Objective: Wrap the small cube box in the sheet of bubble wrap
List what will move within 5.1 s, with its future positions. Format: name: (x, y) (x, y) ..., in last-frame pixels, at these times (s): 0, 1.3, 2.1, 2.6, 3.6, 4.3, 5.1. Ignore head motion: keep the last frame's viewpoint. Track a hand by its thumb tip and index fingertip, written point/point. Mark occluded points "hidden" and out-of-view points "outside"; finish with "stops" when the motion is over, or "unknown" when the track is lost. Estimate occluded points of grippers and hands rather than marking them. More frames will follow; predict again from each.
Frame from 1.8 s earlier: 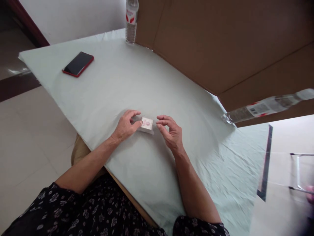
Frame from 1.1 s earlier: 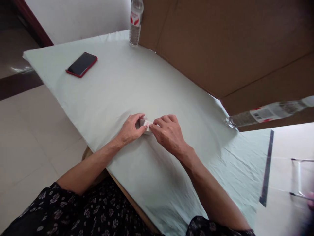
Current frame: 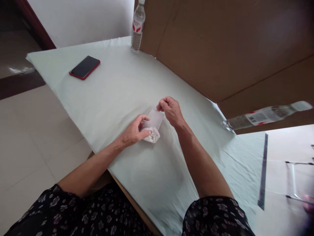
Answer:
small cream cube box with red logo: (151, 135) (149, 136) (149, 129) (149, 129) (187, 136) (189, 138) (189, 138)
sheet of bubble wrap: (153, 126) (153, 124) (150, 118) (152, 123) (146, 129) stops
left hand: (151, 132)/(151, 120) (147, 127)/(142, 122) (131, 114)/(130, 111) (148, 122)/(152, 119) (141, 146)/(142, 125) (144, 127)/(144, 116) (141, 129)/(139, 113)
right hand: (160, 101)/(159, 105) (160, 119)/(159, 122) (170, 117)/(170, 114) (154, 150)/(147, 147) (184, 137)/(190, 129) (150, 129)/(152, 117) (152, 128)/(153, 119)

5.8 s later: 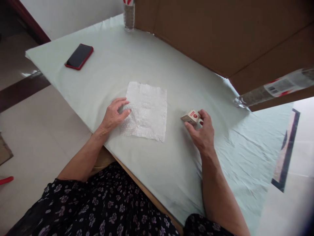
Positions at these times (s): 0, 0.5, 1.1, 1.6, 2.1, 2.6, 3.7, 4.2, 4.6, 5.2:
small cream cube box with red logo: (191, 118) (181, 111) (146, 112) (145, 113) (145, 113) (148, 112) (147, 114) (148, 117) stops
sheet of bubble wrap: (146, 111) (146, 111) (146, 111) (146, 111) (146, 111) (146, 111) (146, 103) (149, 106) (147, 108) (149, 109)
left hand: (129, 110)/(130, 104) (130, 114)/(132, 107) (130, 115)/(132, 108) (130, 115)/(132, 109) (129, 117)/(131, 109) (133, 133)/(141, 128) (144, 114)/(143, 115) (144, 114)/(143, 118) (145, 115)/(144, 117) (143, 115)/(143, 115)
right hand: (185, 123)/(198, 109) (176, 118)/(186, 105) (146, 120)/(149, 104) (146, 119)/(146, 106) (145, 120)/(148, 104) (152, 115)/(154, 103) (151, 115)/(153, 118) (150, 115)/(153, 119) (152, 116)/(155, 119) (171, 108)/(169, 104)

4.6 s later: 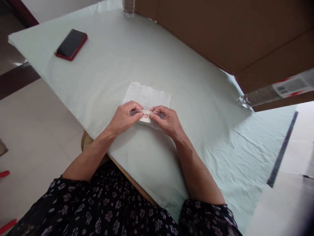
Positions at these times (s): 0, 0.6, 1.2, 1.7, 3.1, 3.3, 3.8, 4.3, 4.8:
small cream cube box with red logo: (146, 117) (147, 117) (136, 116) (134, 117) (141, 116) (140, 117) (148, 118) (152, 120) (151, 120)
sheet of bubble wrap: (147, 105) (149, 106) (147, 104) (146, 103) (153, 105) (152, 105) (154, 106) stops
left hand: (144, 113)/(143, 115) (142, 113)/(142, 113) (133, 111)/(133, 108) (128, 111)/(119, 102) (139, 111)/(137, 111) (137, 109)/(134, 110) (142, 116)/(148, 118) (146, 117)/(149, 117) (147, 117)/(149, 118)
right hand: (151, 115)/(155, 118) (173, 107)/(171, 103) (145, 120)/(140, 120) (143, 119)/(140, 118) (143, 121)/(139, 110) (143, 120)/(141, 119) (163, 120)/(160, 114) (159, 117)/(171, 108) (156, 114)/(168, 100)

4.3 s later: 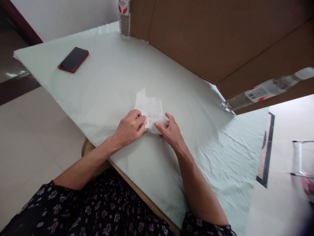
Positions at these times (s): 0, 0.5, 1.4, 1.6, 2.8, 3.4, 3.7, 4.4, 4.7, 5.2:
small cream cube box with red logo: (148, 124) (147, 124) (145, 125) (144, 123) (144, 122) (142, 122) (143, 124) (143, 124) (141, 123) (141, 118)
sheet of bubble wrap: (150, 113) (149, 112) (143, 111) (144, 112) (145, 111) (144, 114) (145, 122) (145, 122) (142, 119) (142, 114)
left hand: (143, 122)/(145, 122) (144, 121)/(145, 123) (144, 121)/(144, 115) (143, 122)/(145, 114) (144, 121)/(148, 122) (141, 121)/(138, 107) (143, 122)/(141, 114) (138, 123)/(142, 116) (141, 112)/(136, 117) (141, 118)/(142, 102)
right hand: (154, 122)/(164, 113) (152, 118)/(161, 106) (149, 122)/(146, 106) (155, 114)/(156, 104) (143, 103)/(148, 105) (143, 107)/(143, 109) (143, 123)/(138, 121) (146, 122)/(140, 119) (144, 115)/(142, 112) (141, 119)/(148, 106)

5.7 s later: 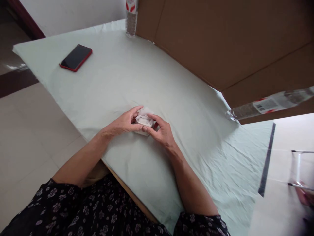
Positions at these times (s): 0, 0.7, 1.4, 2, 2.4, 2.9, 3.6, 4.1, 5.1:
left hand: (146, 127)/(144, 106) (144, 125)/(144, 107) (144, 125)/(144, 107) (144, 121)/(146, 109) (141, 121)/(147, 114) (142, 119)/(147, 113) (142, 119)/(145, 111) (136, 114)/(139, 106) (184, 158)/(184, 151)
right hand: (142, 127)/(145, 115) (146, 124)/(148, 111) (148, 113)/(148, 111) (146, 118)/(145, 120) (145, 121)/(141, 122) (145, 123)/(142, 121) (142, 131)/(145, 111) (148, 134)/(157, 110) (166, 107)/(169, 100)

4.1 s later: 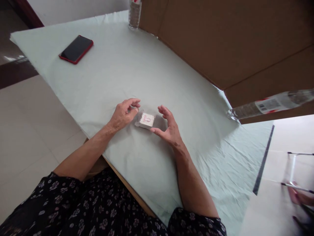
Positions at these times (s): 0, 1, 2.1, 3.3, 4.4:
small cream cube box with red logo: (147, 120) (147, 120) (147, 120) (144, 119) (146, 127)
left hand: (137, 110)/(140, 101) (183, 155)/(183, 148) (173, 156)/(181, 149) (142, 118)/(148, 109) (144, 115)/(146, 102)
right hand: (149, 130)/(158, 106) (168, 104)/(171, 97) (167, 104)/(168, 98) (150, 122)/(148, 120) (162, 87)/(161, 94)

